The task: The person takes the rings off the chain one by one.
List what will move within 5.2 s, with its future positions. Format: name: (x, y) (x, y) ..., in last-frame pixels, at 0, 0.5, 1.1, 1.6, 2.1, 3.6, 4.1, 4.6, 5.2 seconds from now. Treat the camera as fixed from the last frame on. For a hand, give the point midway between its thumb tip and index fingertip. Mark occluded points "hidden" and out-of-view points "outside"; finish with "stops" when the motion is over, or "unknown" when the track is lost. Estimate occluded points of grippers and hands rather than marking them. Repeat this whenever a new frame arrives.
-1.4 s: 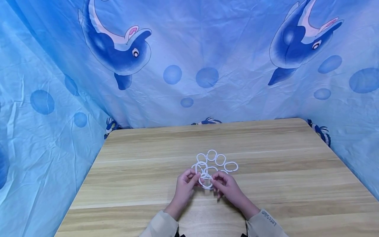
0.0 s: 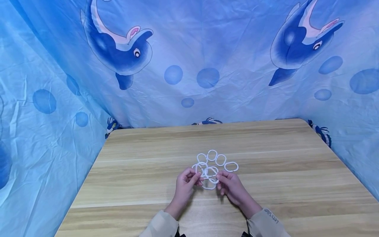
white plastic ring: (211, 174) (213, 174) (214, 173) (214, 173) (214, 173) (216, 169) (223, 163) (236, 159) (243, 158)
right hand: (213, 179) (214, 178) (215, 177) (216, 177) (216, 177) (217, 175) (224, 169) (236, 162) (241, 161)

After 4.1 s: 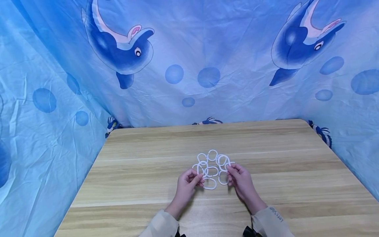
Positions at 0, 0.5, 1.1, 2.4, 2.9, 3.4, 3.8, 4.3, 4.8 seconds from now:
white plastic ring: (223, 163) (237, 159) (243, 158) (242, 160) (238, 158) (236, 159) (234, 160) (234, 160) (232, 157)
right hand: (225, 169) (237, 162) (241, 161) (245, 162) (241, 157) (238, 157) (236, 158) (237, 156) (235, 154)

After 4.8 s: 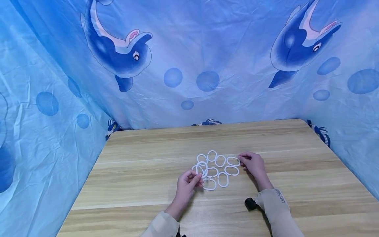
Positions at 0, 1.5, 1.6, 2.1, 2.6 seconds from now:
white plastic ring: (201, 169) (187, 166) stops
left hand: (198, 179) (186, 171) stops

